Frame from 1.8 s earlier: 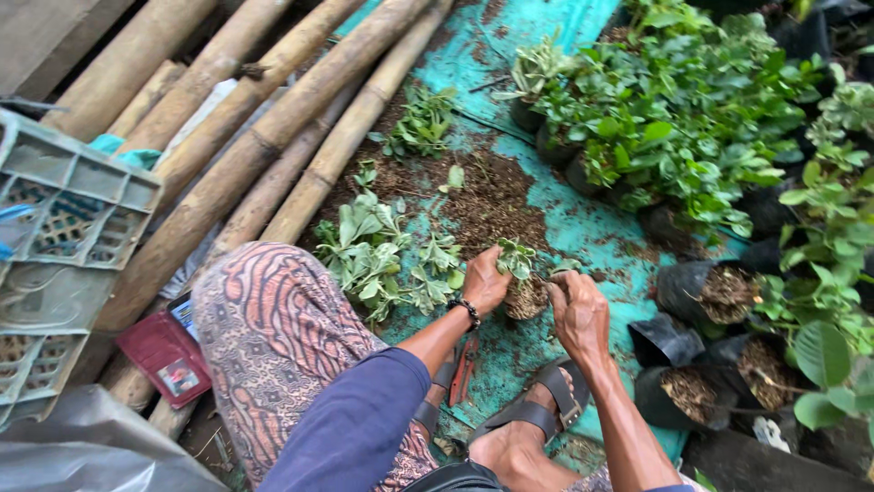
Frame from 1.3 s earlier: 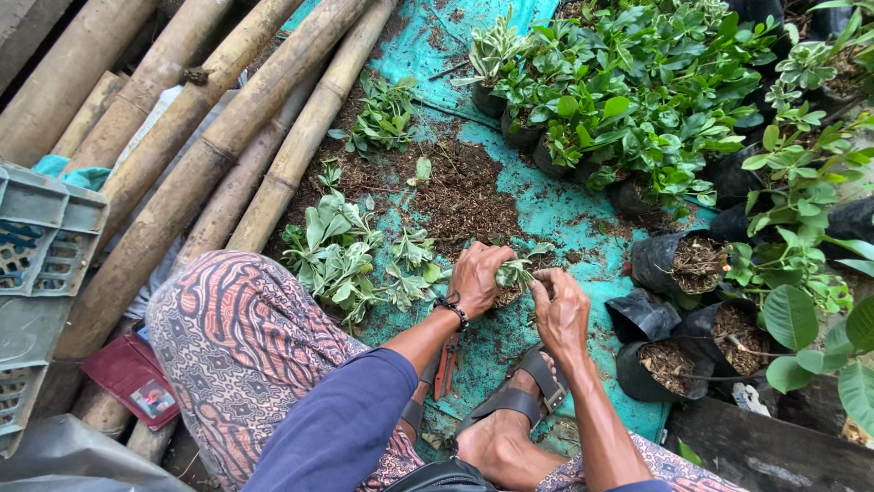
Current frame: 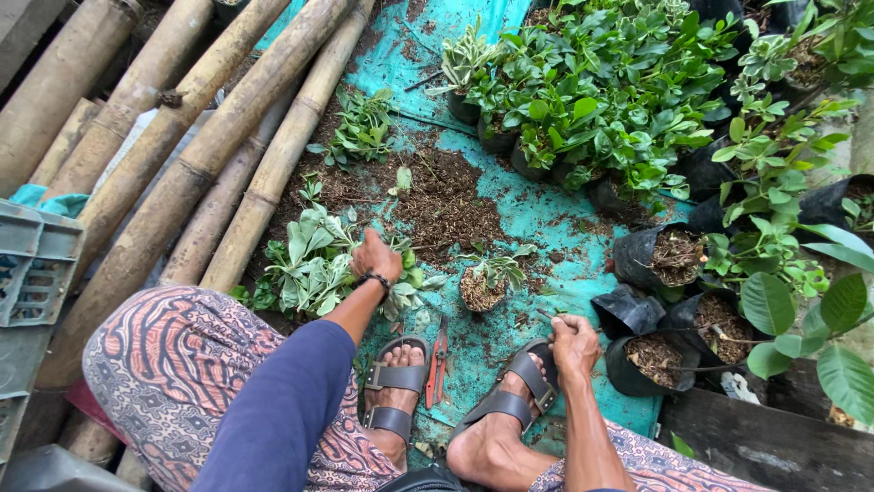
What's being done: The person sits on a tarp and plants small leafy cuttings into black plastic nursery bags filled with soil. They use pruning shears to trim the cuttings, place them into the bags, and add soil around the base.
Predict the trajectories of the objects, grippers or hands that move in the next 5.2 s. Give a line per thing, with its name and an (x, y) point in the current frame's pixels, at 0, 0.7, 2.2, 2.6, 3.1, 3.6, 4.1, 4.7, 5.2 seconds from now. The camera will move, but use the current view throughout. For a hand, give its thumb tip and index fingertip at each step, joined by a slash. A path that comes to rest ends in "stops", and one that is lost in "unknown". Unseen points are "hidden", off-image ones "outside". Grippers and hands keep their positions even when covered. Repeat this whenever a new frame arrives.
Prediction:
red-handled pruning shears: (437, 366) (437, 366) (437, 366) (437, 360) (437, 351) (484, 329) (513, 297) (448, 359) (445, 375)
variegated leafy cutting: (392, 256) (446, 238) (477, 253) (457, 236) (470, 226) (467, 232) (480, 247) (440, 243) (439, 282)
left hand: (394, 246)/(377, 228) (430, 225)/(431, 226) (449, 238)/(458, 240) (429, 226)/(438, 223) (437, 223)/(444, 215) (432, 228)/(437, 223) (451, 242)/(456, 239) (415, 219)/(421, 226) (453, 259)/(453, 261)
right hand: (555, 315)/(557, 315) (554, 305)/(557, 303) (523, 297)/(522, 294) (437, 353)/(449, 343) (431, 356)/(449, 334) (466, 337)/(473, 314) (513, 274)/(519, 244) (453, 350)/(456, 329) (541, 313)/(550, 308)

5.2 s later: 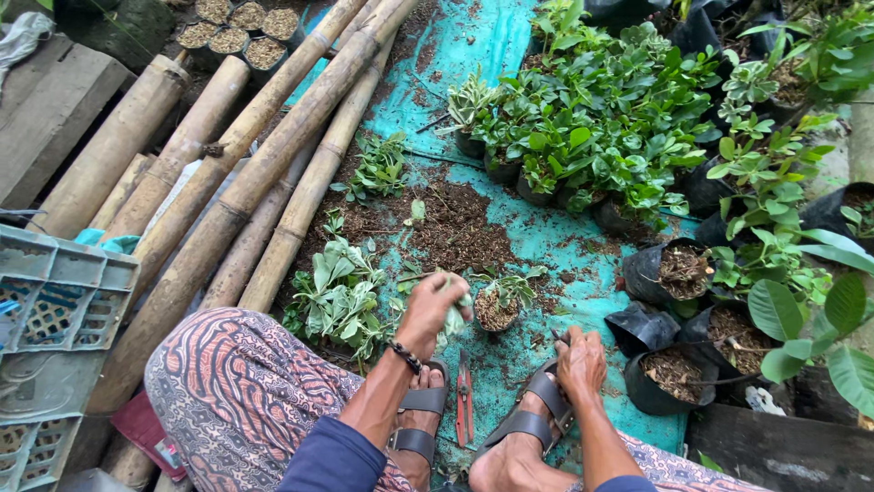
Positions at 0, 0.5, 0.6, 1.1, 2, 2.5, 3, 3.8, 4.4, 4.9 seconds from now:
variegated leafy cutting: (453, 307) (461, 312) (462, 313) (468, 316) (469, 293) (464, 293) (469, 293) (462, 290) (505, 285) (506, 291)
left hand: (465, 285)/(466, 287) (489, 334)/(487, 321) (489, 338)/(486, 321) (470, 317)/(469, 316) (473, 284)/(474, 283) (469, 286)/(468, 281) (472, 284)/(473, 283) (467, 286)/(463, 281) (495, 285)/(491, 288) (496, 310)/(479, 266)
right hand: (557, 337)/(565, 331) (498, 316)/(496, 307) (495, 320)/(496, 315) (494, 329)/(492, 324) (507, 300)/(505, 297) (487, 296)/(490, 292) (507, 299)/(507, 296) (506, 299)/(503, 293) (522, 301)/(525, 298) (539, 315)/(543, 309)

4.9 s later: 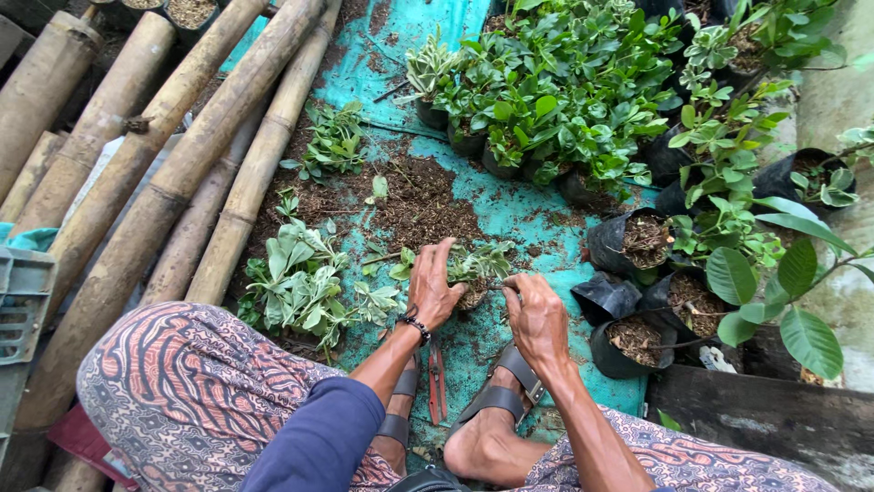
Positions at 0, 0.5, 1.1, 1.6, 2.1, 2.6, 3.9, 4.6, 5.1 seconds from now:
cream-edged leafy cutting: (376, 302) (376, 302) (376, 302) (376, 302) (399, 280) (452, 287) (513, 287) (482, 277) (486, 276)
left hand: (461, 285)/(443, 241) (475, 292)/(444, 264) (461, 282)/(438, 261) (372, 271)/(366, 276) (377, 266)/(380, 267) (431, 300)/(435, 304) (452, 306)/(448, 313) (449, 298)/(443, 287) (448, 301)/(435, 266)
right hand: (505, 289)/(508, 282) (496, 288)/(495, 288) (486, 283)/(487, 281) (478, 282)/(488, 285) (489, 284)/(494, 286) (519, 327)/(529, 293) (500, 294)/(512, 288) (477, 297)/(501, 263) (491, 302)/(490, 276)

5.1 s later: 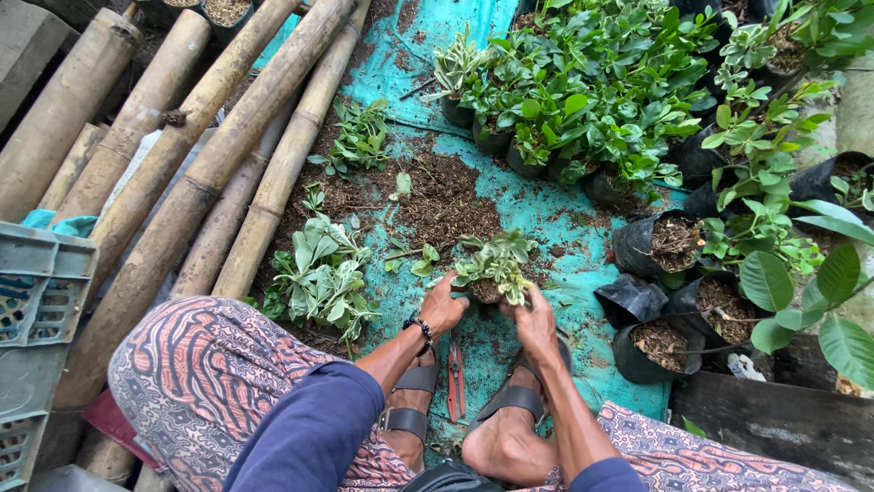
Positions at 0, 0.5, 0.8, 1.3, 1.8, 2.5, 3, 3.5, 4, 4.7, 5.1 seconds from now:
small black nursery bag with soil and cuttings: (488, 292) (492, 284) (490, 289) (470, 306) (506, 289) stops
cream-edged leafy cutting: (508, 276) (512, 265) (511, 271) (487, 288) (534, 269) (528, 258) stops
pale green leafy cutting: hidden hidden hidden hidden hidden hidden hidden (449, 318) (490, 327) stops
thin dibbling stick: hidden hidden hidden (556, 330) (554, 328) (551, 325) (551, 322) (550, 310) hidden hidden hidden
left hand: (469, 300)/(456, 265) (478, 289)/(467, 256) (476, 298)/(468, 253) (460, 315)/(452, 287) (499, 289)/(487, 259) (404, 265)/(408, 257) (384, 296)/(384, 299) (454, 284)/(452, 283) (494, 306)/(496, 297) (493, 299)/(483, 284) (493, 297)/(485, 280)
right hand: (514, 302)/(512, 276) (526, 277)/(521, 271) (517, 286)/(510, 273) (500, 306)/(496, 297) (530, 284)/(531, 278) (561, 327)/(563, 318) (560, 327)/(565, 320) (560, 310)/(562, 303) (521, 287)/(529, 287) (513, 290)/(516, 289) (514, 284)/(518, 285)

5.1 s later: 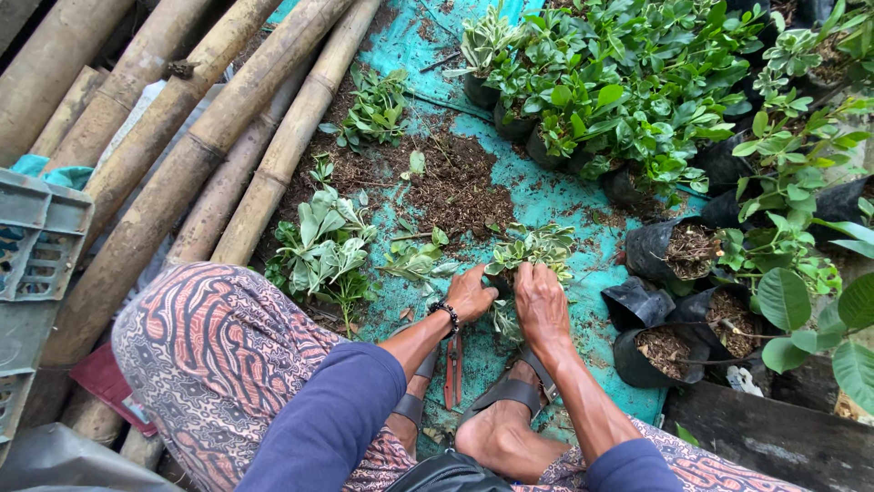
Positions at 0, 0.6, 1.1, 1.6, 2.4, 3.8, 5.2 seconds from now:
pale green leafy cutting: (504, 321) (504, 321) (504, 321) (504, 321) (504, 321) (504, 321) (530, 311)
smartphone in red wallet case: (112, 391) (112, 391) (112, 391) (143, 354) (145, 358) (123, 389) (123, 389)
left hand: (499, 288)/(492, 270) (494, 285)/(496, 252) (527, 332)/(521, 317) (172, 320)/(103, 315) (186, 315)/(97, 317) (472, 286)/(474, 278) (504, 311)/(504, 305)
right hand: (522, 278)/(527, 279) (512, 267)/(520, 271) (512, 272)/(522, 267) (518, 262)/(524, 264) (512, 262)/(524, 267) (526, 280)/(539, 282) (531, 313)/(532, 308)

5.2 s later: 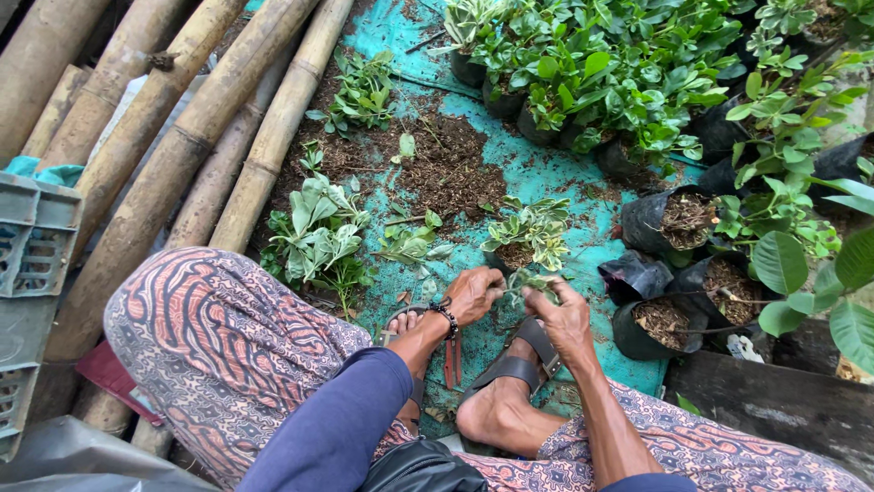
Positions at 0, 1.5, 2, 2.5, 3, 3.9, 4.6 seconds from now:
small black nursery bag with soil and cuttings: (512, 258) (512, 258) (512, 258) (512, 258) (512, 258) (538, 261) (619, 210)
red-handled pruning shears: (452, 354) (452, 356) (493, 343) (505, 311) (483, 317) (493, 311) (493, 311)
cream-edged leafy cutting: (545, 245) (545, 245) (545, 245) (545, 245) (545, 245) (579, 237) (657, 186)
pale green leafy cutting: (526, 287) (515, 247) (538, 260) (532, 256) hidden hidden hidden
left hand: (502, 290)/(501, 284) (509, 246)/(515, 237) (537, 260)/(546, 248) (529, 255)/(530, 251) (500, 179)/(495, 179) (450, 207)/(445, 217) (459, 224)/(460, 225)
right hand: (528, 290)/(529, 285) (443, 336)/(459, 329) (491, 316)/(502, 318) (502, 279)/(510, 275) (459, 325)/(473, 314) (542, 264)/(535, 264) (608, 209)/(613, 214)

